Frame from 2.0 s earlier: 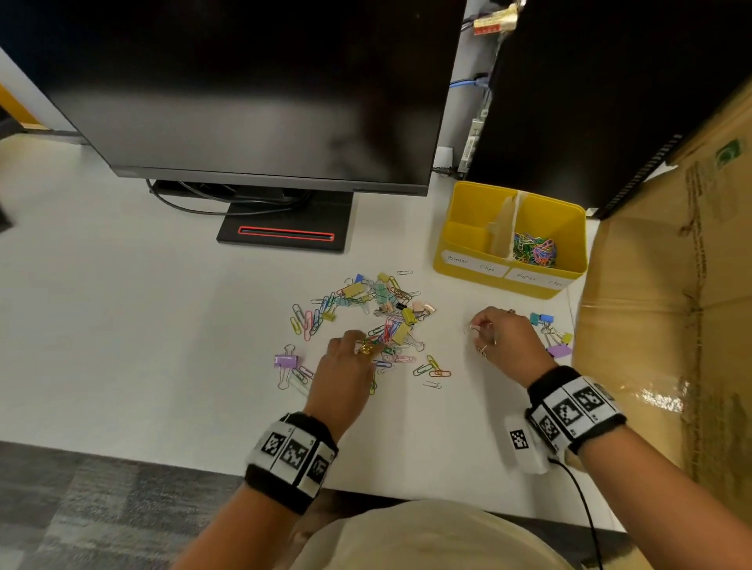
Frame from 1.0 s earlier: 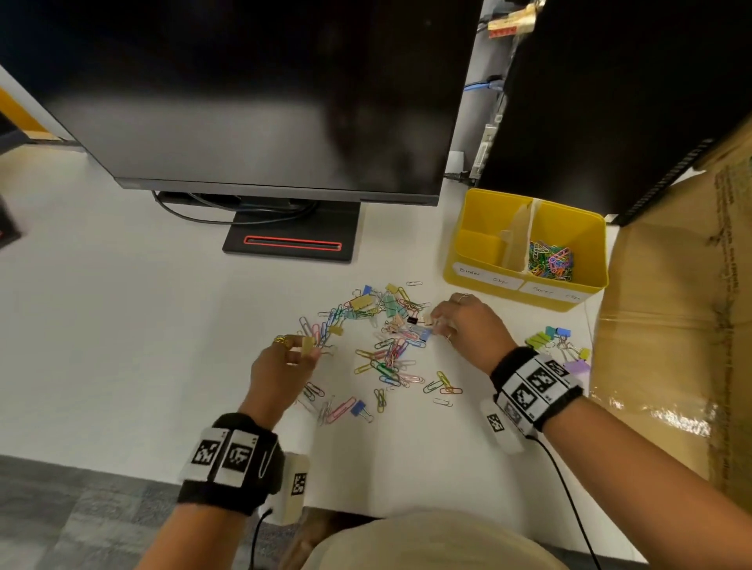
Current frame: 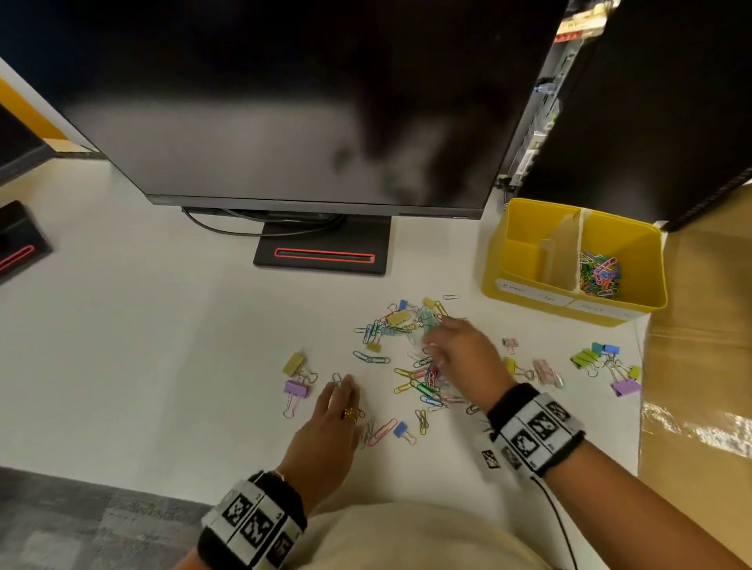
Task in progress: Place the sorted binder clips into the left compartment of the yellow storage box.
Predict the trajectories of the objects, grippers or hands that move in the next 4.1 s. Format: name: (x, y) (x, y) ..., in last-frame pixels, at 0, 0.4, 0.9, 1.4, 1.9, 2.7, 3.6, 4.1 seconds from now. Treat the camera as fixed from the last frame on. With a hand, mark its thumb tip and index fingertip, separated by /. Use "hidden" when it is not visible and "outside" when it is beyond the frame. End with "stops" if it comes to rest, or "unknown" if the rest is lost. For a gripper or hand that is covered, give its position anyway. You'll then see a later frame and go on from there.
small blue binder clip: (401, 430) (401, 430) (401, 430) (401, 430) (426, 429) hidden (349, 318) (349, 318)
bunch of colored paper clips: hidden hidden hidden (461, 464) (503, 490) (481, 478) stops
left hand: (359, 420)/(356, 375) (351, 349)/(376, 317) (358, 426)/(364, 388) (422, 467)/(392, 406) (435, 432)/(425, 426) (352, 317)/(351, 312) (406, 442)/(397, 389) (431, 411)/(431, 371)
right hand: (433, 349)/(423, 345) (398, 347)/(383, 342) (379, 374)/(363, 345) (485, 383)/(470, 358) (488, 429)/(475, 394) (457, 396)/(444, 370) (461, 384)/(451, 367) (507, 372)/(494, 367)

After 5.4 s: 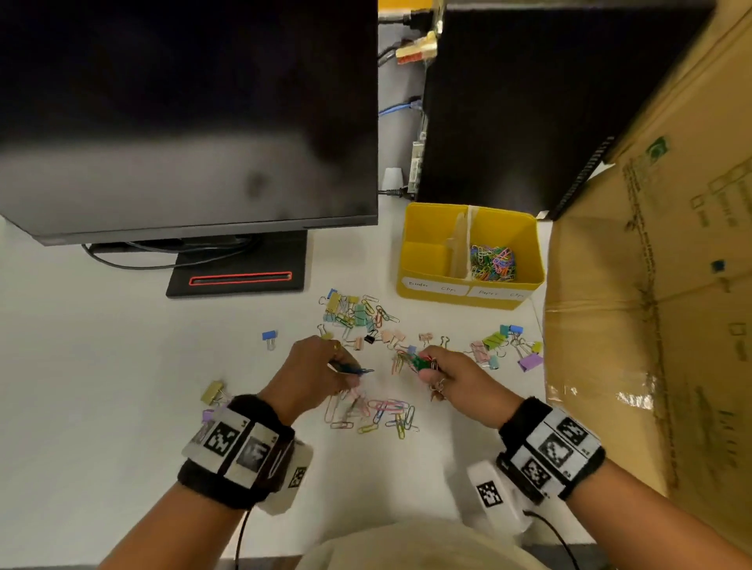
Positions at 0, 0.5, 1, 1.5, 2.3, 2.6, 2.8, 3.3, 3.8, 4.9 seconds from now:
bunch of colored paper clips: (414, 361) (514, 214) (495, 262) (495, 262) (495, 262) (495, 262) (495, 262) (495, 262) (495, 262) hidden
left hand: (358, 379)/(360, 369) (511, 218)/(500, 221) (414, 310)/(414, 325) (348, 448)/(354, 401) (329, 409)/(341, 385) (384, 323)/(394, 322) (501, 232)/(486, 245) (400, 342)/(405, 326) (374, 428)/(380, 422) (319, 406)/(330, 389)
right hand: (420, 369)/(409, 368) (520, 226)/(518, 229) (472, 336)/(456, 330) (398, 425)/(371, 376) (412, 388)/(399, 388) (484, 305)/(480, 296) (530, 243)/(523, 244) (457, 384)/(437, 369) (421, 434)/(409, 439) (419, 384)/(420, 382)

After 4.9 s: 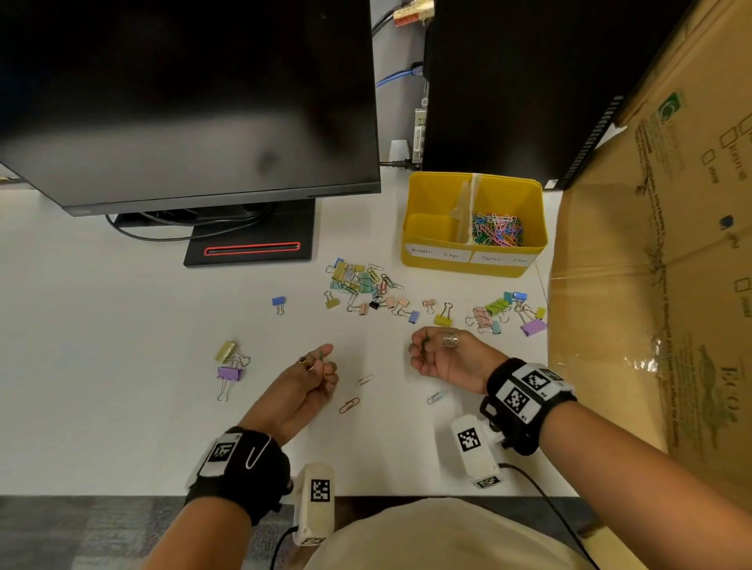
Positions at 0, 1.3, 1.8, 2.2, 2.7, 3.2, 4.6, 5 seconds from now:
large yellow binder clip: hidden hidden hidden hidden (340, 267) (340, 267) (329, 271) (321, 278)
left hand: (323, 365)/(332, 349) (347, 401)/(347, 396) (480, 233)/(486, 250) (502, 198)/(509, 197) (329, 345)/(336, 313) (324, 323)/(318, 296) (320, 278)/(331, 264) (298, 301)/(306, 280)
right hand: (417, 344)/(418, 341) (372, 378)/(368, 375) (501, 240)/(492, 234) (516, 191)/(501, 208) (410, 346)/(405, 325) (396, 328)/(406, 345) (368, 267)/(356, 261) (364, 273)/(356, 270)

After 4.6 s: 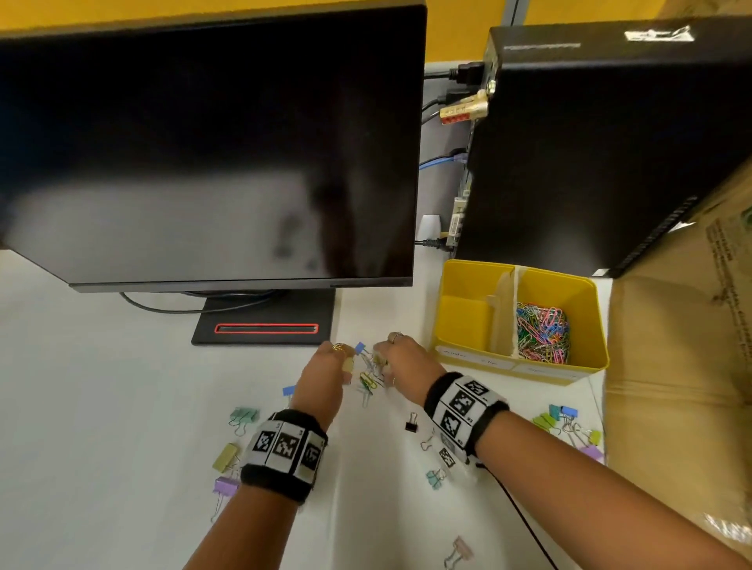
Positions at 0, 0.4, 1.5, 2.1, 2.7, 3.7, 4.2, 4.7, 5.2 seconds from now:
large yellow binder clip: (348, 364) (339, 371) (314, 391) stops
green binder clip: (544, 422) (544, 422) (544, 422) (544, 422) (544, 422) (544, 422) (544, 422) (544, 422) (506, 423)
left hand: (338, 372)/(351, 353) (311, 400)/(323, 373) (380, 401)/(377, 379) (354, 400)/(368, 381) (321, 393)/(323, 382) (359, 452)/(349, 457) (586, 280)/(566, 292) (512, 501)/(513, 419) (457, 439)/(463, 417)
right hand: (393, 365)/(379, 354) (388, 370)/(378, 366) (405, 393)/(398, 354) (424, 395)/(405, 392) (442, 390)/(436, 388) (405, 412)/(398, 405) (587, 282)/(554, 288) (544, 461)/(565, 404) (512, 450)/(514, 416)

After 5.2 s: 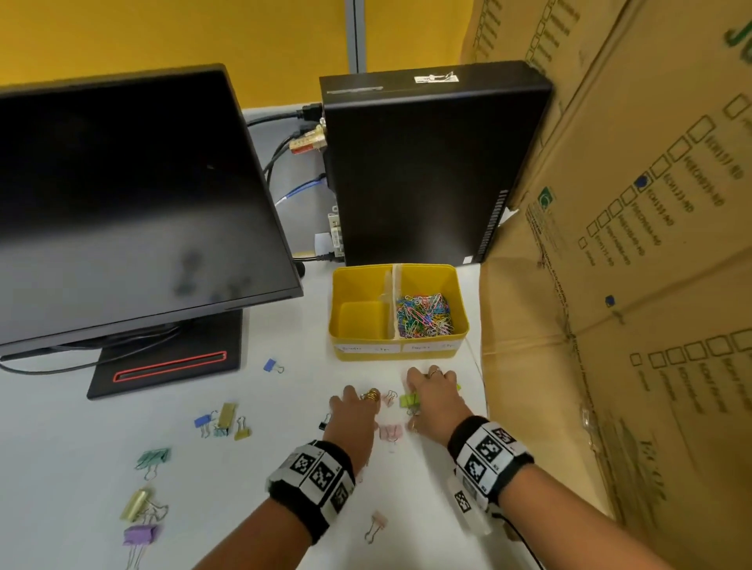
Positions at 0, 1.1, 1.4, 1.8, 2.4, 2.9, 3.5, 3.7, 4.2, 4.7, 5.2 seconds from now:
green binder clip: (409, 401) (382, 299) hidden hidden hidden hidden hidden hidden hidden hidden hidden
left hand: (365, 424)/(370, 405) (336, 304)/(341, 295) (377, 475)/(352, 416) (373, 496)/(374, 445) (346, 460)/(342, 449) (327, 328)/(335, 328) (374, 409)/(385, 392) (357, 463)/(347, 417) (306, 477)/(324, 430) (299, 490)/(325, 461) (295, 448)/(316, 439)
right hand: (413, 421)/(411, 392) (397, 311)/(386, 295) (395, 363)/(389, 356) (376, 451)/(379, 389) (394, 432)/(383, 427) (373, 333)/(373, 320) (446, 397)/(442, 379) (381, 432)/(391, 393) (373, 447)/(360, 442) (375, 450)/(364, 447) (388, 444)/(373, 440)

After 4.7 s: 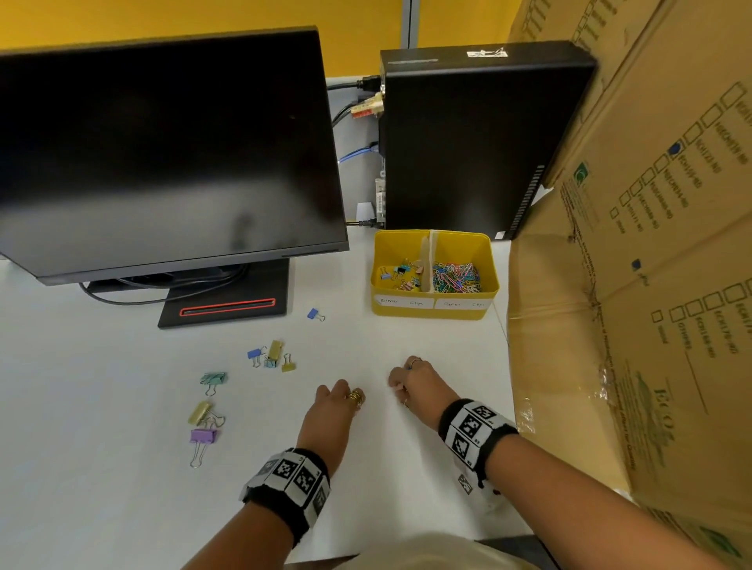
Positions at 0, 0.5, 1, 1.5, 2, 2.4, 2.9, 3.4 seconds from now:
large purple binder clip: (202, 436) (202, 436) (211, 430) (220, 425) (229, 419) hidden hidden hidden
small blue binder clip: (254, 354) (254, 354) (254, 354) (254, 354) (254, 354) (240, 376) hidden hidden
large yellow binder clip: (275, 350) (275, 350) (275, 350) (275, 350) (312, 323) (344, 300) (389, 268) hidden
left hand: (336, 415)/(360, 396) (335, 380)/(354, 374) (399, 248)/(395, 260) (257, 399)/(227, 378) (226, 423)/(231, 403) (277, 393)/(281, 390) (352, 280)/(346, 278) (269, 328)/(283, 318)
right hand: (405, 389)/(394, 388) (417, 385)/(403, 381) (425, 257)/(421, 230) (298, 344)/(315, 303) (277, 361)/(267, 354) (322, 359)/(311, 351) (378, 271)/(378, 261) (358, 288)/(355, 280)

